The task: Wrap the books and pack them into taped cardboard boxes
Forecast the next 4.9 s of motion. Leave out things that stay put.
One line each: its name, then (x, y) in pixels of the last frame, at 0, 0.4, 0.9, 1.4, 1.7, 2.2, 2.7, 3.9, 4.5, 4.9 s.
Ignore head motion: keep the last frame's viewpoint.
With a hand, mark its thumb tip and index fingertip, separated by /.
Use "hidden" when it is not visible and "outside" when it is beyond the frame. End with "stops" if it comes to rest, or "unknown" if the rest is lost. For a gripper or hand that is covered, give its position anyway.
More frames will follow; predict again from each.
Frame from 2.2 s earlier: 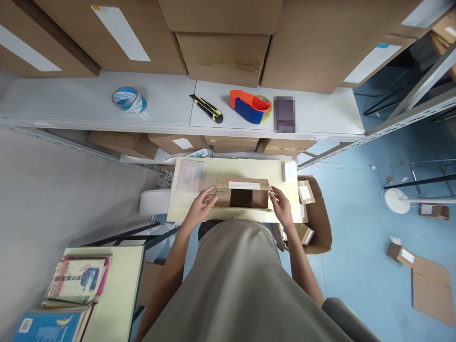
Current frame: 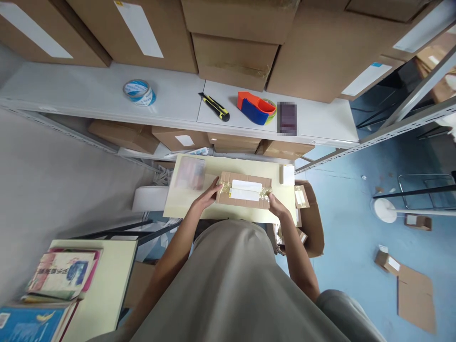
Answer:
small cardboard box with white labels: (244, 191) (245, 186) (247, 202) (247, 202) (247, 202) (247, 202) (247, 202) (247, 202) (247, 202) (205, 176)
orange and blue tape dispenser: (256, 108) (256, 108) (251, 107) (254, 123) (250, 171) (243, 185) (243, 198) (260, 185) (256, 185) (258, 189)
left hand: (223, 186)/(226, 178) (224, 178)/(221, 175) (250, 128)/(251, 118) (239, 156)/(238, 147) (241, 191)/(236, 186) (230, 198)/(227, 185) (233, 205)/(234, 194) (210, 178)/(210, 184) (220, 183)/(220, 188) (231, 200)/(225, 172)
right hand: (267, 191)/(256, 193) (269, 184)/(262, 183) (254, 116)/(259, 105) (253, 136)/(259, 132) (245, 186)/(246, 178) (240, 199)/(242, 193) (241, 213)/(248, 203) (249, 189)/(265, 188) (243, 185)/(258, 186) (246, 190)/(260, 192)

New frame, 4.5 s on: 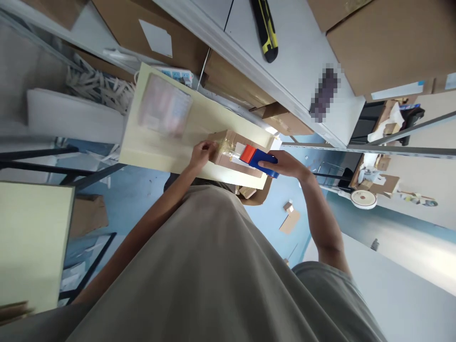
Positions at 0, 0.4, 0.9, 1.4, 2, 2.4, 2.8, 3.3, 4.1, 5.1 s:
small cardboard box with white labels: (234, 153) (237, 154) (241, 159) (253, 164) (253, 163) (254, 165) (267, 169) (277, 180) (270, 169) (257, 159)
orange and blue tape dispenser: (259, 161) (259, 165) (262, 166) (308, 178) (278, 168) (270, 167) (290, 162) (315, 60) (303, 68) (303, 68)
left hand: (215, 143)/(211, 148) (233, 172)/(230, 135) (228, 171)/(242, 142) (234, 175)/(243, 145) (234, 177)/(244, 146) (234, 177)/(244, 148) (254, 177)/(264, 147) (308, 129)/(338, 93) (245, 166)/(229, 152) (211, 164)/(213, 159)
right hand: (256, 163)/(267, 166) (256, 169)/(265, 172) (260, 173)/(267, 173) (312, 183)/(307, 184) (280, 172)/(283, 169) (273, 173)/(277, 171) (294, 171)/(296, 170) (312, 94)/(324, 69) (258, 164)/(272, 162) (256, 173)/(252, 170)

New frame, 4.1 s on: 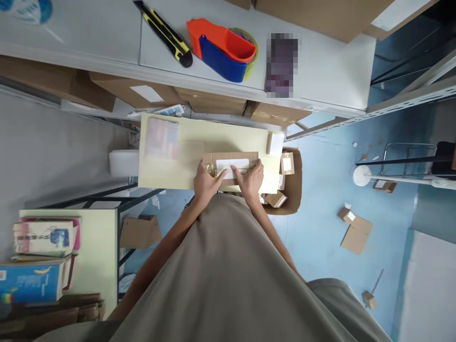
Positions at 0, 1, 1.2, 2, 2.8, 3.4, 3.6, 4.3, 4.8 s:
small cardboard box with white labels: (230, 168) (224, 160) (222, 159) (222, 159) (220, 154) (219, 153) (219, 153) (221, 153) (227, 158)
pink book in plastic wrap: (162, 139) (162, 139) (162, 139) (162, 139) (162, 139) (161, 139) (162, 139) (134, 139) (217, 137)
left hand: (224, 170)/(206, 161) (199, 176)/(202, 171) (199, 162)/(200, 156) (197, 161)/(190, 151) (206, 175)/(209, 179) (177, 150)/(164, 139) (179, 150)/(166, 138) (123, 146)/(125, 141) (199, 149)/(204, 138)
right hand: (239, 166)/(260, 160) (248, 176)/(247, 174) (252, 167)/(249, 164) (259, 167)/(258, 162) (239, 145)/(236, 137) (241, 168)/(241, 162) (241, 174)/(241, 168) (223, 162)/(222, 154) (239, 160)/(242, 150)

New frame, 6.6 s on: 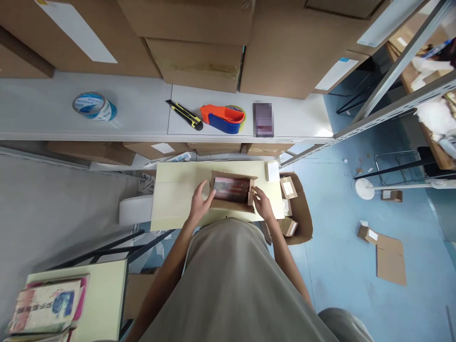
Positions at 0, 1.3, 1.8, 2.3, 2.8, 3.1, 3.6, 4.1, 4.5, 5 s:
orange and blue tape dispenser: (223, 119) (223, 119) (223, 119) (221, 118) (222, 173) (220, 189) (217, 203) (210, 206) (216, 212) (226, 198)
left hand: (213, 191)/(207, 180) (214, 189)/(216, 188) (213, 190)/(213, 190) (222, 143)/(219, 125) (219, 191)/(216, 189) (218, 205)/(216, 204) (201, 196)/(204, 188) (196, 196)/(202, 197) (202, 200)/(206, 204) (199, 188)/(201, 193)
right hand: (254, 196)/(251, 188) (252, 190)/(254, 188) (252, 190)/(252, 186) (226, 127)/(226, 117) (219, 184)/(225, 182) (216, 197)/(223, 197) (212, 214)/(221, 209) (212, 219)/(219, 210) (211, 217)/(224, 217) (220, 201)/(234, 203)

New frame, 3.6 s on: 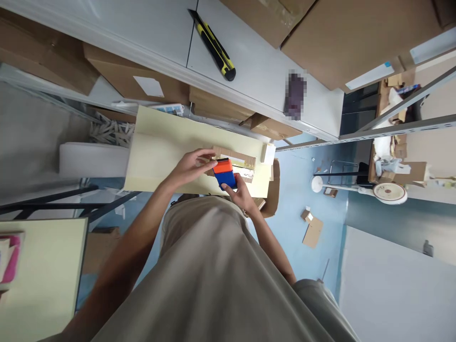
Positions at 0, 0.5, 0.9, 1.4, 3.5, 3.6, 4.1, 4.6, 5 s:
orange and blue tape dispenser: (225, 174) (222, 177) (228, 184) (245, 172) hidden (272, 176) (256, 174) (253, 166) (256, 166)
left hand: (218, 162)/(217, 154) (212, 162)/(212, 164) (214, 167)/(212, 172) (204, 153)/(203, 159) (214, 160)/(209, 159) (214, 160)/(209, 158) (218, 160)/(211, 157) (224, 167)/(219, 167) (222, 169)/(217, 171)
right hand: (222, 184)/(228, 181) (222, 189)/(227, 181) (223, 187)/(232, 189) (237, 173)/(248, 177) unknown

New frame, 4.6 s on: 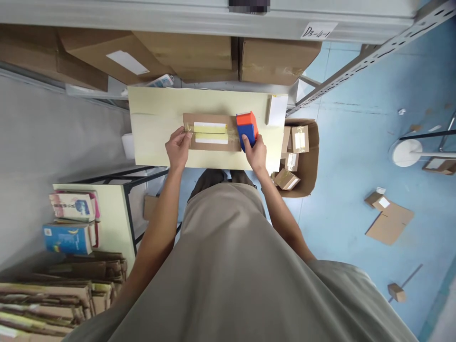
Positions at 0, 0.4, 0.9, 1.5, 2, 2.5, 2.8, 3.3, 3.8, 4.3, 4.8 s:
small cardboard box with white labels: (211, 132) (211, 132) (203, 135) (177, 150) stops
orange and blue tape dispenser: (247, 130) (247, 132) (242, 143) (238, 155) (237, 157) (225, 154) (225, 169) (225, 181) (219, 187) (221, 188) (223, 190)
left hand: (191, 134)/(190, 135) (188, 136)/(188, 140) (186, 147)/(188, 149) (190, 158)/(189, 164) (194, 157)/(196, 161) (189, 144)/(192, 146) (197, 166)/(200, 164) (205, 174)/(206, 171) (201, 179)/(203, 177) (199, 188)/(205, 187) (206, 186)/(208, 183)
right hand: (245, 136)/(250, 138) (244, 135)/(247, 136) (238, 150)/(241, 148) (237, 159)/(236, 160) (235, 161)/(237, 163) (225, 158)/(226, 160) (223, 176)/(230, 174) (223, 191)/(231, 184) (218, 200)/(224, 190) (220, 200)/(227, 191) (222, 202)/(228, 192)

